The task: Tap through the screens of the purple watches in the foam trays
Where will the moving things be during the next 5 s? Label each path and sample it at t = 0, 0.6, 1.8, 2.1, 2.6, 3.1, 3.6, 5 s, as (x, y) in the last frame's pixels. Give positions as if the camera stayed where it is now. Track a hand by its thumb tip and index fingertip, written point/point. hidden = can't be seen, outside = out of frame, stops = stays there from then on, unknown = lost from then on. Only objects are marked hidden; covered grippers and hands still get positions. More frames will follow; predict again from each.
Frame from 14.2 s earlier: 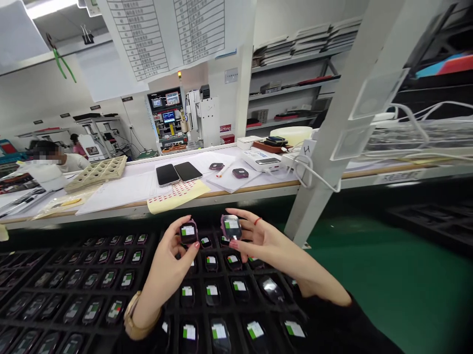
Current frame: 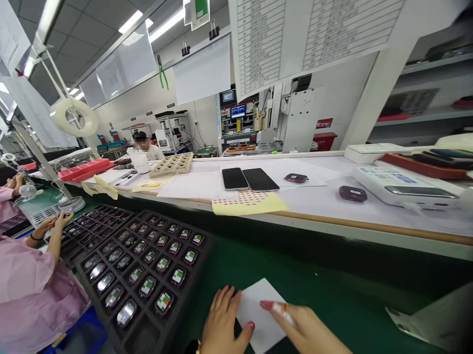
small white paper sheet: (260, 315) (275, 322) (280, 305) (282, 306) (285, 306) (276, 304) (278, 303) (286, 305)
white marker pen with red end: (282, 313) (291, 280) (292, 265) (289, 265) (296, 268) (296, 268) (298, 275) (278, 280)
left hand: (251, 327)/(240, 293) (262, 337)/(258, 300) (280, 314)/(264, 279) (274, 302)/(265, 277) (278, 305)/(267, 278) (280, 309)/(272, 285) (265, 304)/(243, 275) (267, 308)/(241, 272)
right hand: (264, 307)/(260, 319) (279, 270)/(275, 278) (265, 258)/(281, 276) (262, 258)/(277, 276) (265, 259)/(278, 277) (265, 259)/(276, 276) (264, 262)/(275, 277) (249, 271)/(267, 288)

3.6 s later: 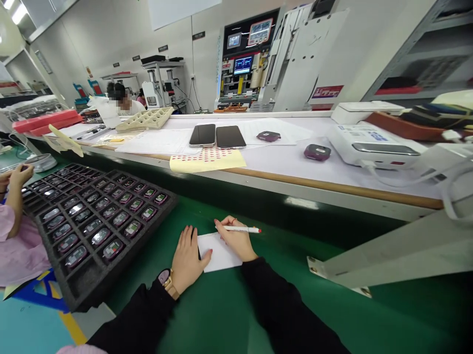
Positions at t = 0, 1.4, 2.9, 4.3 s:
small white paper sheet: (220, 251) (225, 252) (224, 251) (249, 144)
white marker pen with red end: (241, 229) (221, 233) (228, 235) (288, 128)
left hand: (209, 251)/(196, 230) (210, 254)/(196, 228) (210, 257)/(199, 229) (204, 248)/(211, 246)
right hand: (214, 219)/(222, 231) (198, 226)/(212, 240) (205, 227)/(215, 240) (275, 110)/(286, 111)

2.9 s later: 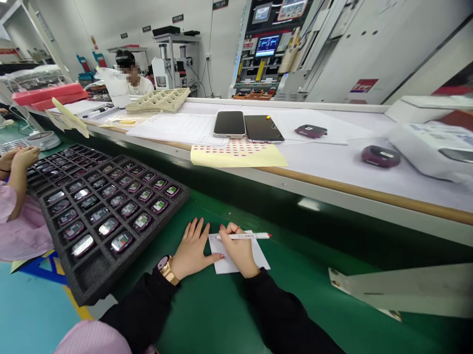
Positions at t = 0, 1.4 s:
small white paper sheet: (238, 252) (294, 136)
white marker pen with red end: (246, 236) (360, 117)
left hand: (223, 256)/(211, 225) (217, 247)/(224, 245)
right hand: (220, 225)/(230, 239) (346, 91)/(361, 93)

